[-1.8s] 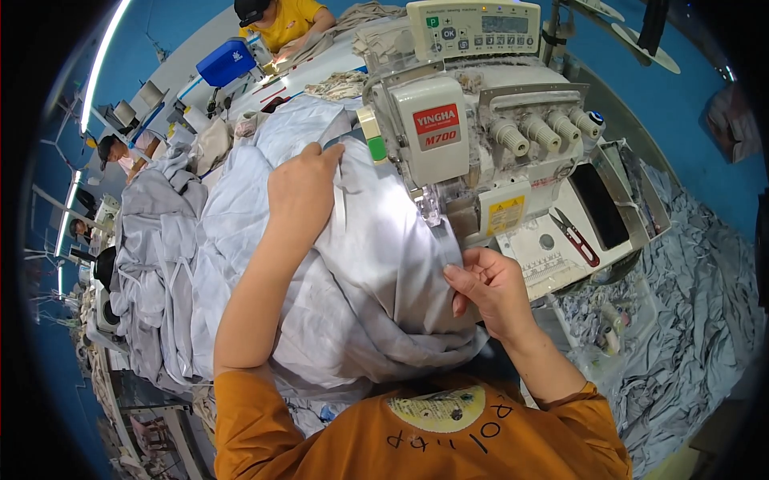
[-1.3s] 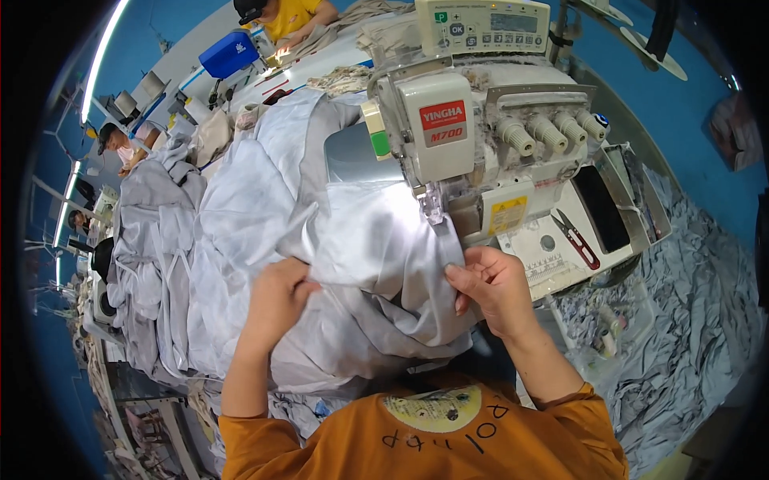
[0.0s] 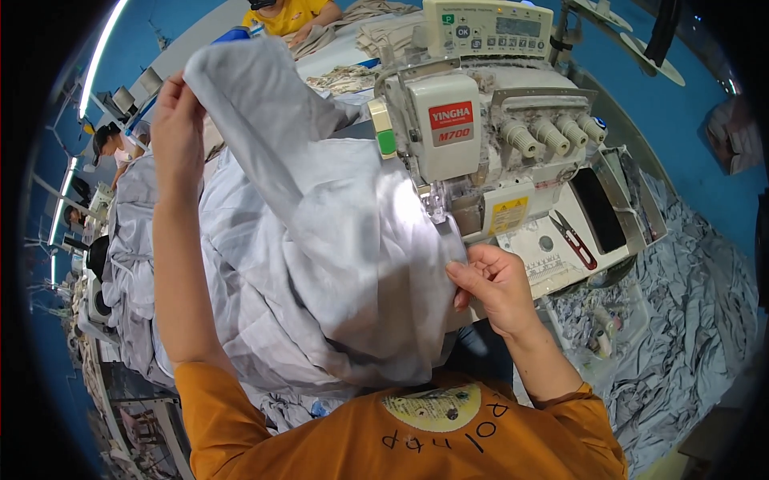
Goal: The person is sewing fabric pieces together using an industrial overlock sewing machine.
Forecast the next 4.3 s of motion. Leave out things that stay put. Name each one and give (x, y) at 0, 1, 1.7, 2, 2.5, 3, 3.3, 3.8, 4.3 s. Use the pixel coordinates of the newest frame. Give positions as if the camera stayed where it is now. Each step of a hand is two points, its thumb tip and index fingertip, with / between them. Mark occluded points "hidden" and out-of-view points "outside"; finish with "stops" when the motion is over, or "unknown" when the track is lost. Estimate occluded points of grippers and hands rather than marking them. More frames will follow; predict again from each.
large pale grey fabric with ties: (318, 234) (317, 248) (307, 269) (321, 265) (314, 276) (315, 286) (323, 292) (308, 292) (319, 275)
left hand: (192, 77)/(202, 68) (348, 383)/(355, 374) (445, 372)/(447, 364) (453, 388)/(459, 378) (152, 344)/(147, 340) (250, 348)/(222, 320) (225, 320)/(218, 320) (136, 281)/(132, 281) (279, 367)/(276, 358)

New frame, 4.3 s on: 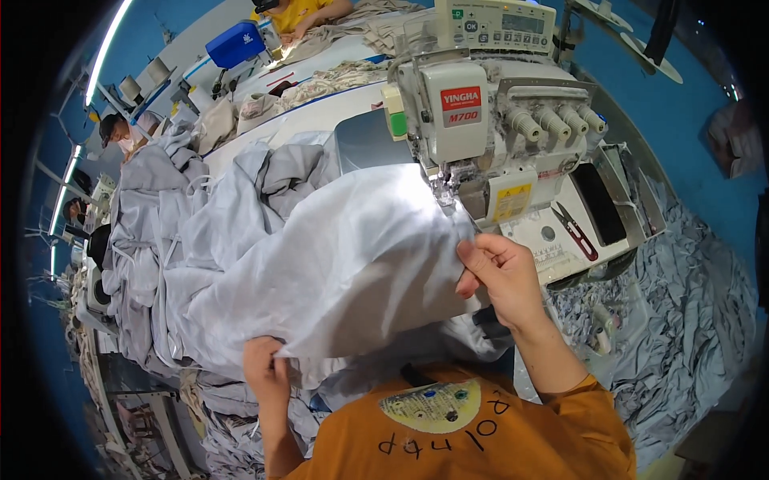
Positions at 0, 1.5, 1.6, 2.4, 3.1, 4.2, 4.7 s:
large pale grey fabric with ties: (324, 258) (329, 223) (329, 222) (308, 185) (326, 204) (330, 199) (314, 208)
left hand: (280, 354)/(278, 344) (232, 79)/(226, 78) (233, 73)/(226, 72) outside/(159, 5) (341, 257)/(333, 200) (423, 264)/(442, 251) (415, 269)/(431, 262)
right hand: (463, 246)/(464, 261) (457, 253)/(457, 249) (457, 253)/(457, 249) (459, 252)/(462, 266) (455, 247)/(457, 260) (462, 261)/(467, 259) (457, 267)/(450, 238)

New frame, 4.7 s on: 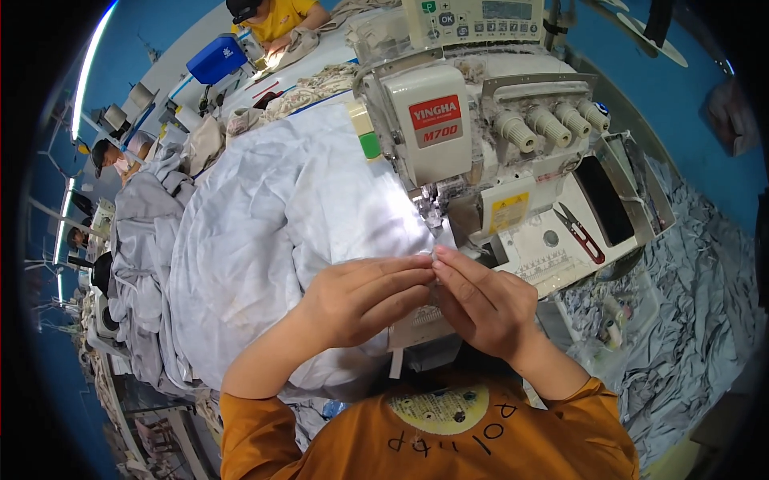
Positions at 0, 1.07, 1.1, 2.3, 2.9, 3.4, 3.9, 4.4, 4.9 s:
large pale grey fabric with ties: (294, 240) (289, 273) (289, 274) (288, 281) (287, 279) (290, 279) (285, 275) (280, 276) (273, 274)
left hand: (406, 295)/(421, 289) (320, 177)/(349, 164) (320, 180)/(348, 168) (388, 288)/(415, 244) (405, 284)/(424, 241) (400, 283)/(419, 249) (388, 289)/(420, 261) (390, 287)/(426, 253) (372, 248)/(388, 213)
right hand: (451, 288)/(441, 262) (408, 387)/(394, 377) (424, 388)/(409, 381) (452, 308)/(464, 276) (448, 278)/(442, 285) (446, 276)/(441, 284) (453, 271)/(444, 275) (453, 270)/(444, 272) (452, 269)/(449, 281)

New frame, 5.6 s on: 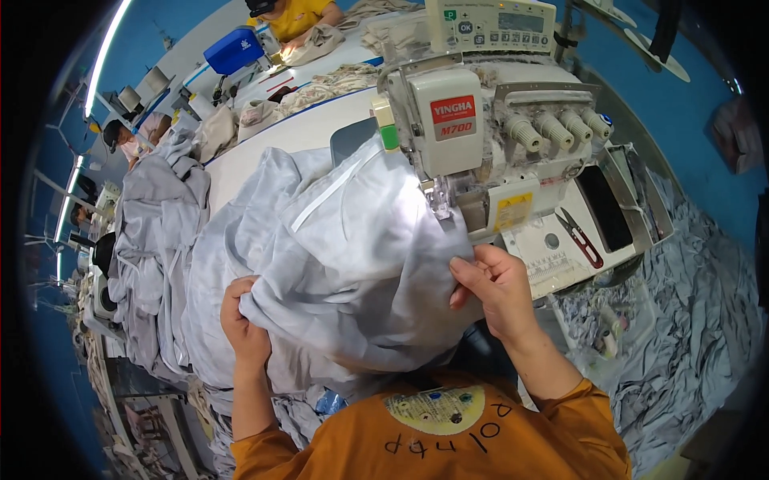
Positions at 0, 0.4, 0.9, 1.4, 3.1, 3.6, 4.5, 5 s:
large pale grey fabric with ties: (336, 264) (332, 262) (330, 257) (328, 244) (273, 305) (338, 308) (324, 270) (316, 265)
left hand: (264, 295)/(260, 287) (252, 272)/(244, 262) (216, 235)/(211, 228) (190, 176)/(182, 162) (318, 371)/(319, 361) (518, 434)/(550, 419) (202, 345)/(188, 329) (283, 362)/(278, 361)

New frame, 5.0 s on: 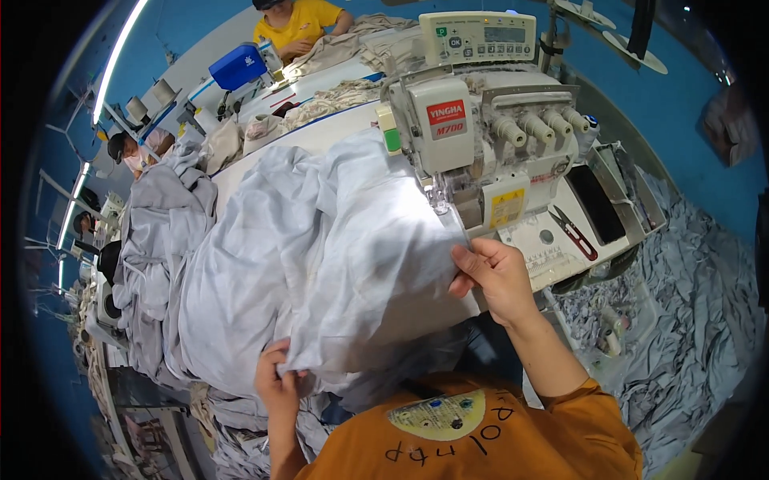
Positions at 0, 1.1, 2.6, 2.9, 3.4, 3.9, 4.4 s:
large pale grey fabric with ties: (324, 264) (341, 238) (323, 249) (325, 241) (329, 241) (333, 244) (323, 255)
left hand: (290, 363)/(285, 362) (191, 187)/(178, 194) (264, 282)/(260, 271) (226, 139)/(219, 132) (201, 142)/(192, 137) (325, 302)/(306, 242) (253, 250)/(250, 251)

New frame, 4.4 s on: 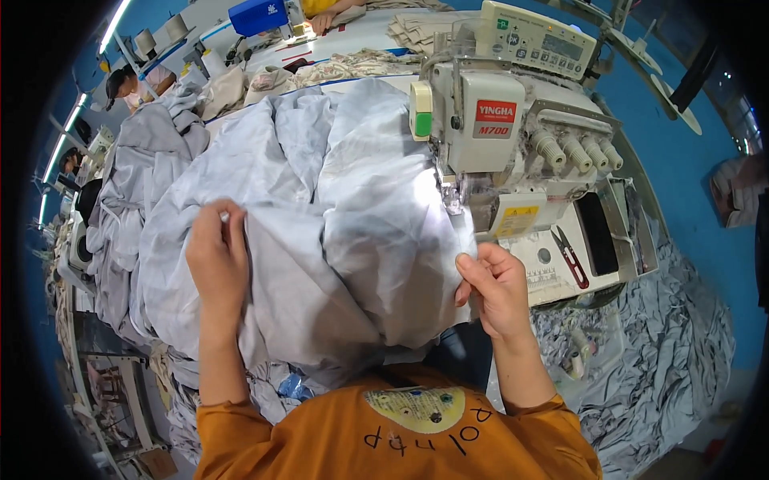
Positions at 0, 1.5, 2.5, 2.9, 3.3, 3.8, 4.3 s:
large pale grey fabric with ties: (315, 234) (333, 206) (303, 173) (314, 178) stops
left hand: (237, 214)/(233, 214) (229, 66)/(230, 49) unknown

